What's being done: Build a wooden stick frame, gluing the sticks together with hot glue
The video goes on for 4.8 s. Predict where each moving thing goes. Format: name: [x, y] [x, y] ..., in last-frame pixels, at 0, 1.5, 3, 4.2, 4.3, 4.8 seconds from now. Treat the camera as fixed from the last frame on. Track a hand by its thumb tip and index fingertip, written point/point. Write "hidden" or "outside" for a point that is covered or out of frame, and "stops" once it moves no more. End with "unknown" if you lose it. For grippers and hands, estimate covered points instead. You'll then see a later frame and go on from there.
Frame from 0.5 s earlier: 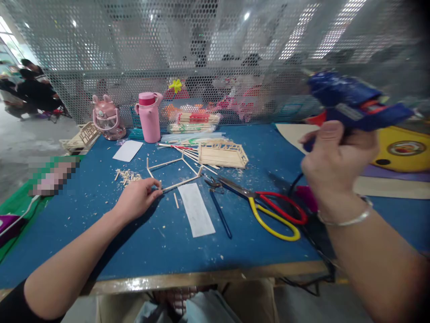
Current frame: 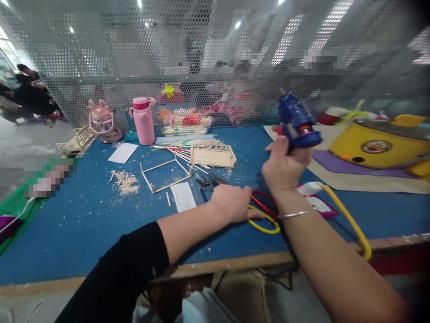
blue hot glue gun: [298, 121] [176, 165] [186, 164] stops
red and yellow scissors: [254, 208] [207, 200] stops
left hand: [266, 217]/[245, 200] [148, 184]/[150, 186] [146, 186]/[150, 186] stops
right hand: [281, 135]/[274, 127] [191, 177]/[190, 185] [197, 176]/[192, 187] [196, 174]/[193, 188] [197, 170]/[194, 186] [194, 175]/[195, 188]

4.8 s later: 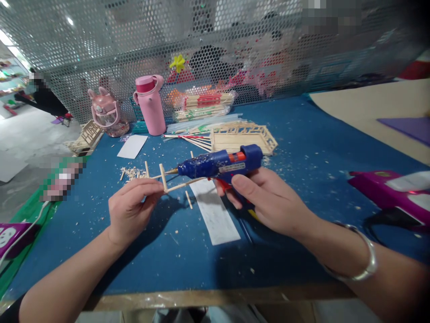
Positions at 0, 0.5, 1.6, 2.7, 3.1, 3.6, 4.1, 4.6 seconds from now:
blue hot glue gun: [223, 165] [220, 164] [222, 212] [225, 180] [246, 170] [239, 131] [238, 142] [238, 142]
wooden stick frame: [176, 179] [177, 179] [184, 173] [182, 174] [180, 179] [188, 176] [173, 188] [173, 188]
left hand: [158, 191]/[165, 191] [159, 190]/[164, 192] [159, 189]/[162, 189] [158, 190]/[163, 190] [158, 193]/[163, 195] [164, 196]/[169, 198] [158, 194]/[148, 159] [172, 176]/[166, 147]
right hand: [231, 176]/[228, 192] [227, 173]/[225, 191] [229, 220]/[207, 199] [230, 191]/[231, 203] [242, 187]/[234, 192] [245, 137]/[245, 129] [168, 195]/[161, 192] [178, 176]/[180, 175]

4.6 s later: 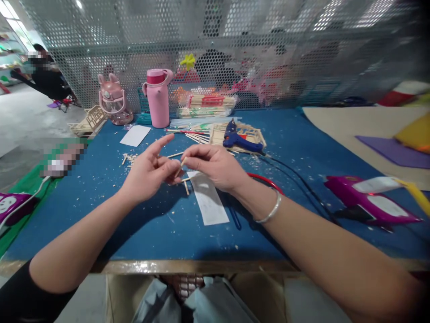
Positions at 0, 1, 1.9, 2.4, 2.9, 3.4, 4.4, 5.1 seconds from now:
left hand: [178, 158]/[174, 134] [164, 178]/[163, 177] [163, 177]/[163, 179] [160, 170]/[164, 169] [166, 167]/[166, 171] [155, 156]/[158, 155] [162, 172]/[166, 162] [157, 169]/[164, 170]
right hand: [184, 158]/[185, 159] [174, 165]/[173, 171] [168, 169]/[166, 173] [167, 171]/[165, 174] [169, 171]/[165, 174] [175, 166]/[166, 166] [183, 175]/[181, 178] [189, 172]/[185, 176]

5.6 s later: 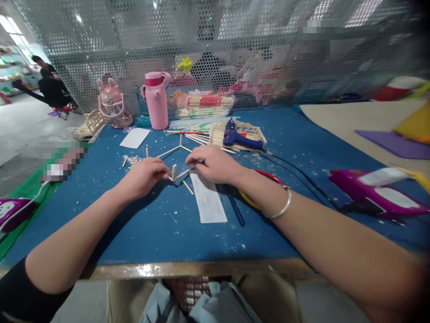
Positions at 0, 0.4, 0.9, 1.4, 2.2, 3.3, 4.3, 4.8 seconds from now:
blue hot glue gun: [237, 136] [237, 136] [237, 136] [237, 136] [239, 131] [236, 154] [228, 168] [242, 154]
wooden stick frame: [173, 161] [171, 158] [171, 159] [171, 159] [172, 157] [169, 154] [169, 156] [169, 159]
short wooden stick: [188, 188] [186, 187] [185, 183] [171, 166] hidden hidden hidden hidden
left hand: [168, 174]/[169, 179] [166, 172]/[168, 176] [160, 169]/[163, 164] [163, 156]/[166, 162] [165, 170]/[168, 174] [171, 167]/[172, 169] [170, 167]/[172, 169] [169, 170]/[171, 173]
right hand: [195, 164]/[186, 168] [185, 186]/[192, 185] [189, 183]/[192, 188] [173, 166]/[180, 163] [237, 136]/[239, 131] [238, 165]/[224, 151] [233, 175]/[219, 164] [246, 161]/[232, 152]

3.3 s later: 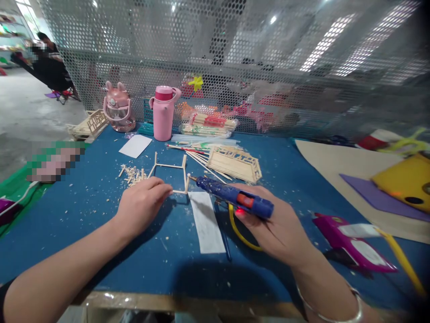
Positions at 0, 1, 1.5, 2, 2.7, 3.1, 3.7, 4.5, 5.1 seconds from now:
blue hot glue gun: [235, 196] [225, 205] [240, 194] [232, 158] [237, 162] stops
wooden stick frame: [169, 177] [168, 178] [168, 179] [170, 180] [175, 182] stops
left hand: [169, 191]/[170, 191] [168, 190]/[169, 190] [166, 191]/[167, 193] [147, 178]/[154, 178] [168, 193]/[169, 187] [169, 195]/[171, 187] [171, 196]/[171, 181] [165, 198]/[169, 188] [157, 193]/[164, 188]
right hand: [235, 208]/[224, 189] [229, 214]/[217, 199] [243, 203]/[231, 188] [237, 166]/[240, 157] [203, 190]/[197, 183] [194, 196]/[186, 191] [190, 200]/[179, 197] [191, 198]/[179, 195] [181, 192]/[178, 192]

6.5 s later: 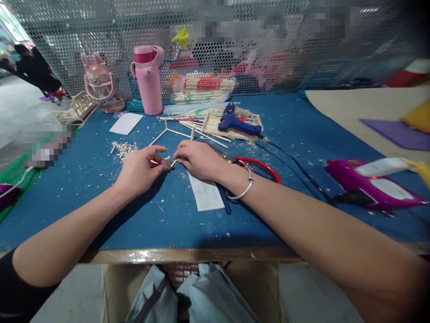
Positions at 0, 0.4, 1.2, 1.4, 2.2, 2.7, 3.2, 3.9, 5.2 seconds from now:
wooden stick frame: [171, 146] [171, 146] [168, 146] [168, 145] [169, 146] [168, 144] [168, 145] [165, 143] [161, 146]
short wooden stick: [168, 162] [168, 163] [168, 162] [168, 162] [169, 162] [168, 162] [168, 163] [167, 153] hidden
left hand: [167, 167]/[167, 151] [167, 167]/[167, 150] [168, 167]/[168, 166] [167, 166]/[168, 166] [167, 166]/[168, 165] [165, 155]/[165, 164] [169, 154]/[163, 167] [159, 158]/[163, 162] [159, 96]/[162, 93]
right hand: [178, 159]/[175, 161] [179, 158]/[173, 160] [177, 158]/[173, 164] [178, 159]/[173, 164] [176, 162]/[171, 164] [174, 155]/[167, 155] [169, 157]/[165, 162] [223, 166]/[227, 164] [180, 136]/[182, 153]

